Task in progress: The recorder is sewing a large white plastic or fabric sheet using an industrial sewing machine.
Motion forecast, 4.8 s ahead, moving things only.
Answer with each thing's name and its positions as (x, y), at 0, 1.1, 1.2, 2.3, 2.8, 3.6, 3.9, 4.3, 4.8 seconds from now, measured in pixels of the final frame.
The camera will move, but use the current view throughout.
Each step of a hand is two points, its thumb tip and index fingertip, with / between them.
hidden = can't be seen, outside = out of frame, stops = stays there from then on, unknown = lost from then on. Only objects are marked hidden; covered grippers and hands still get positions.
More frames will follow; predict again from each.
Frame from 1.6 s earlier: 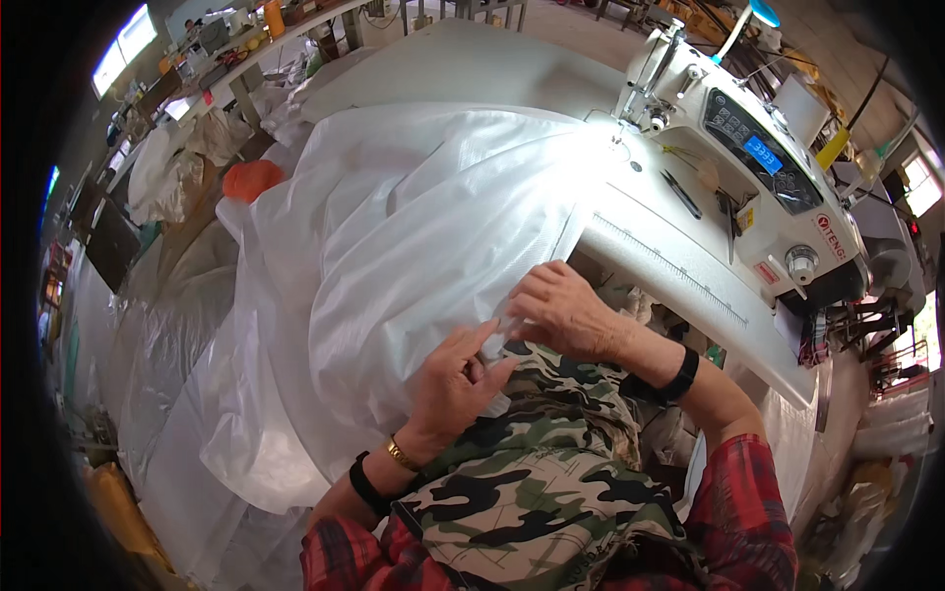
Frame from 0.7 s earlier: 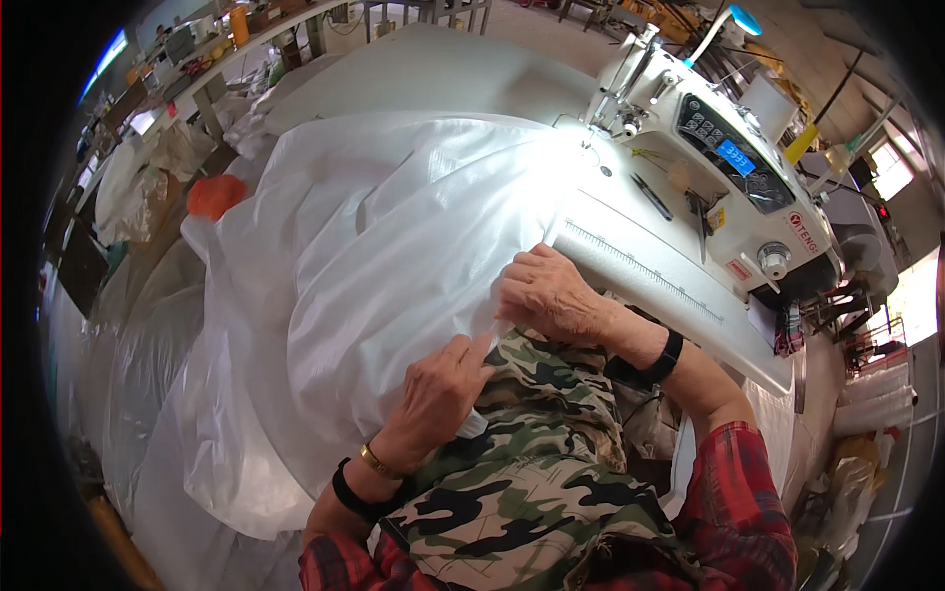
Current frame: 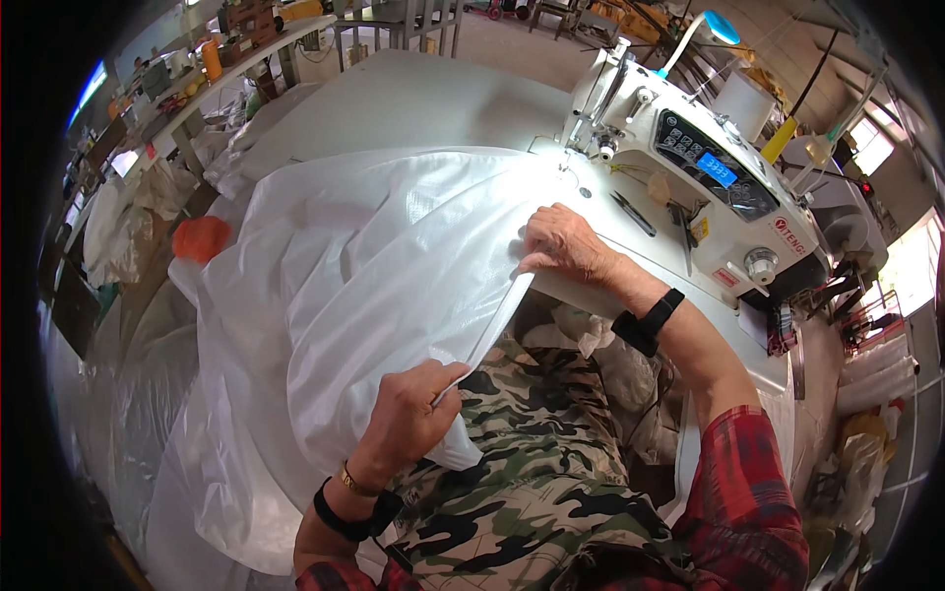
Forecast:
large white woven plastic sheet: (376, 303) (432, 240) (431, 235) (432, 224) (406, 246) (430, 248) (434, 276) (438, 296) (432, 301)
left hand: (453, 389)/(466, 367) (486, 352)/(474, 357) (490, 338)/(476, 343) (516, 282)/(511, 227) (384, 395)/(371, 393) (350, 416)/(351, 416) (273, 404)/(243, 358) (284, 368)/(290, 377) (265, 375)/(271, 385)
right hand: (519, 276)/(536, 249) (527, 231)/(542, 203) (526, 233)/(543, 201) (550, 230)/(547, 199) (534, 266)/(544, 256) (505, 340)/(502, 310) (506, 357)/(486, 354) (623, 387)/(628, 391) (437, 374)/(407, 380)

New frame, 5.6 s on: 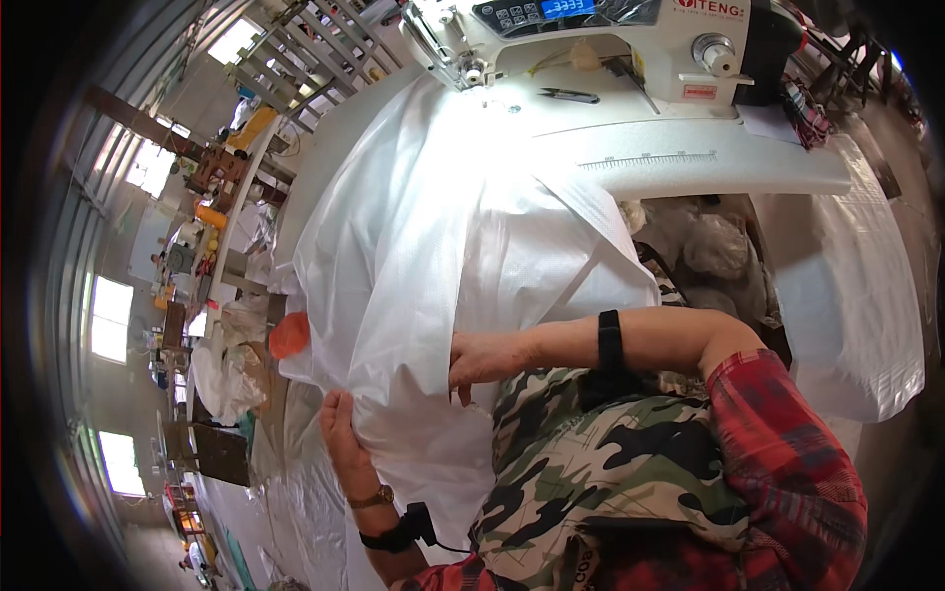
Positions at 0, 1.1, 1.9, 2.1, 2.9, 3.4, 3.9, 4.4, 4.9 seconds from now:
large white woven plastic sheet: (425, 281) (432, 280) (426, 279) (426, 275) (446, 264) (436, 259) (403, 276) (401, 292) (391, 257)
left hand: (343, 390)/(348, 394) (372, 346)/(361, 336) (415, 319)/(418, 331) (423, 317)/(420, 326) (494, 352)/(501, 362) (486, 336)/(494, 340) (486, 310)/(495, 305) (511, 323)/(514, 326) (406, 303)/(407, 310)
right hand: (432, 385)/(416, 383) (472, 419)/(478, 428) (503, 258)/(508, 250) (491, 328)/(489, 332) (516, 401)/(516, 387) (630, 261)/(629, 236) (553, 328)/(571, 323) (532, 369)/(533, 361) (466, 340)/(453, 302)

